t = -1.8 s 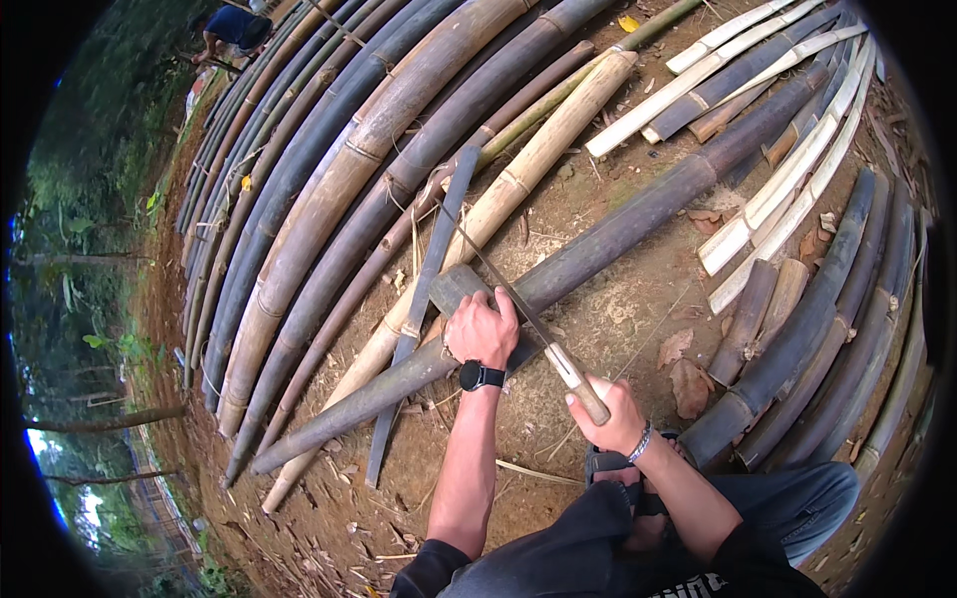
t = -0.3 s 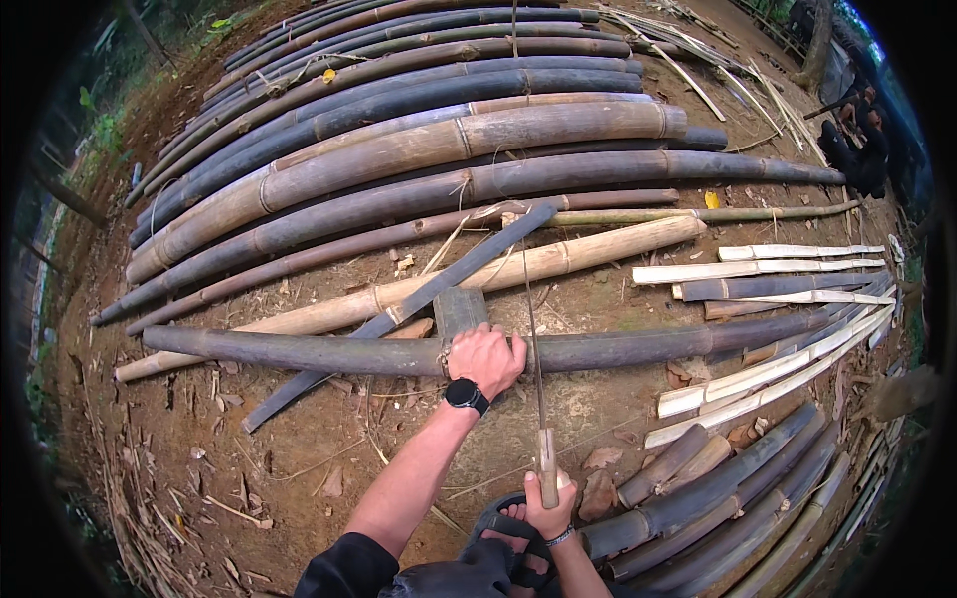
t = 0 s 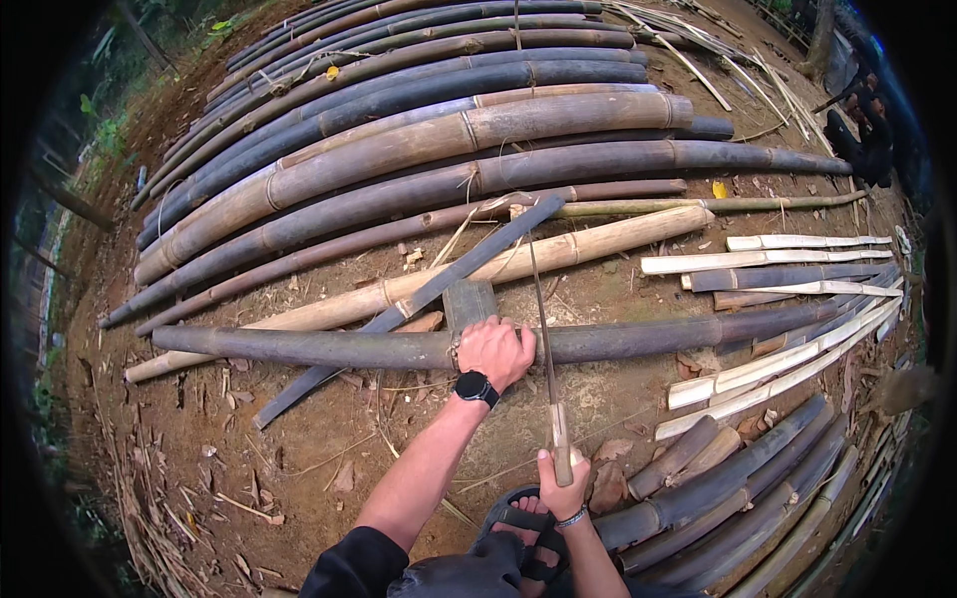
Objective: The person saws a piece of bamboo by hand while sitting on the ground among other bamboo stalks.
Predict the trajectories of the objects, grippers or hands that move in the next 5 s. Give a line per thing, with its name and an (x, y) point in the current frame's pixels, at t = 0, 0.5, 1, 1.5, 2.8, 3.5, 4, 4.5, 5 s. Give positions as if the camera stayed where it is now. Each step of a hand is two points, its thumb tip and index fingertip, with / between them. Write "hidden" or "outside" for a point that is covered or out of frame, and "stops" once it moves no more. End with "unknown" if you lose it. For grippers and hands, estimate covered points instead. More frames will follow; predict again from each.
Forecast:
hand saw with wooden handle: (549, 366) (551, 378) (548, 373) (549, 360) (576, 375) (775, 339) (743, 344) (740, 345) (673, 346)
long dark gray bamboo pole: (546, 345) (547, 345) (545, 344) (545, 344) (546, 346) (541, 351) (540, 363) (541, 365) (541, 353)
left hand: (523, 328)/(506, 336) (525, 327)/(508, 337) (523, 329)/(506, 338) (523, 327)/(506, 337) (524, 327)/(506, 337) (520, 334)/(503, 345) (523, 357)/(509, 347) (522, 363)/(509, 346) (521, 337)/(504, 344)
right hand: (540, 451)/(547, 461) (537, 467)/(543, 472) (538, 467)/(546, 477) (537, 448)/(543, 459) (576, 487)/(578, 489) (707, 470)/(697, 487) (696, 473)/(684, 491) (694, 473)/(684, 491) (641, 477)/(640, 485)

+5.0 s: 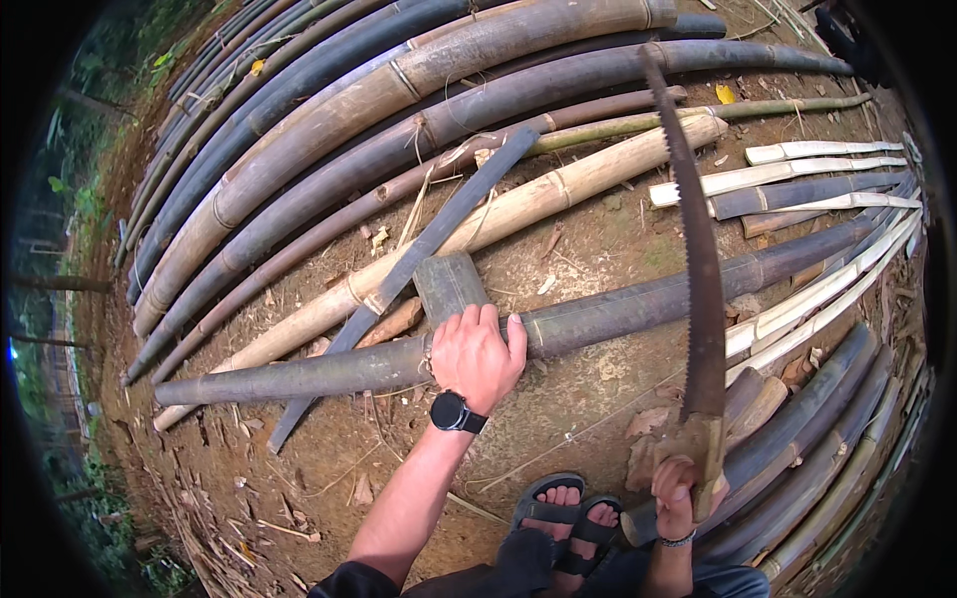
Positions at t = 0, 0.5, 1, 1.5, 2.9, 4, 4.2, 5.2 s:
hand saw with wooden handle: (706, 306) (553, 369) (555, 367) (551, 364) (559, 365) (554, 347) (564, 380) (553, 361)
long dark gray bamboo pole: (540, 332) (542, 324) (544, 327) (542, 320) (551, 316) (548, 325) stops
right hand: (674, 484)/(674, 487) (566, 491)/(574, 487) (566, 485)/(574, 488) (555, 477)/(562, 483) (554, 477)/(559, 476) (554, 456)/(563, 463) (556, 480)/(566, 484) (552, 461)/(558, 465)

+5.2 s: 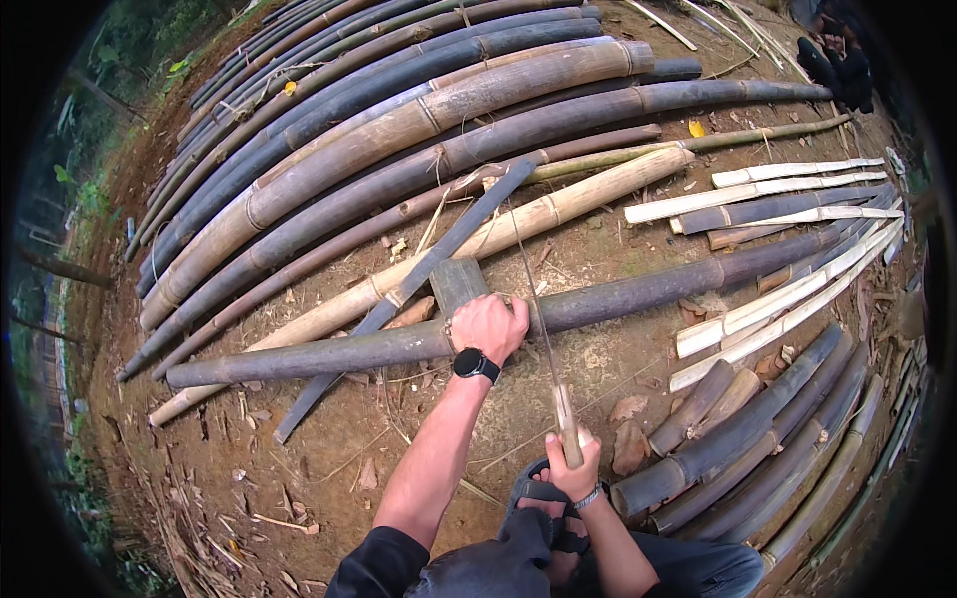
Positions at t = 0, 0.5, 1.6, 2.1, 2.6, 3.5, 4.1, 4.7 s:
hand saw with wooden handle: (547, 344) (554, 340) (551, 353) (549, 325) (556, 358) (545, 335) (539, 321) (551, 354)
right hand: (548, 430)/(553, 436) (559, 432)/(565, 441) (548, 441)/(553, 447) (551, 423)/(558, 432) (551, 450)/(557, 459) (547, 428)/(553, 433) (543, 422)/(548, 426) (552, 448)/(558, 455)

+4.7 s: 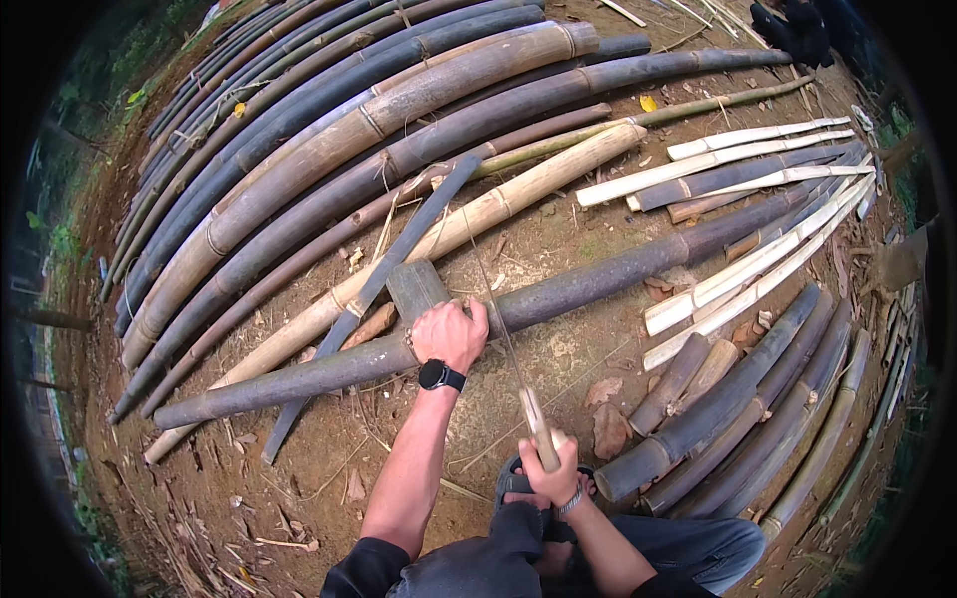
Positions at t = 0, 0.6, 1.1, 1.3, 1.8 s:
right hand: (523, 442)/(530, 447) (523, 442)/(532, 448) (538, 428)/(546, 437) (539, 427)/(548, 436) (524, 431)/(531, 432)

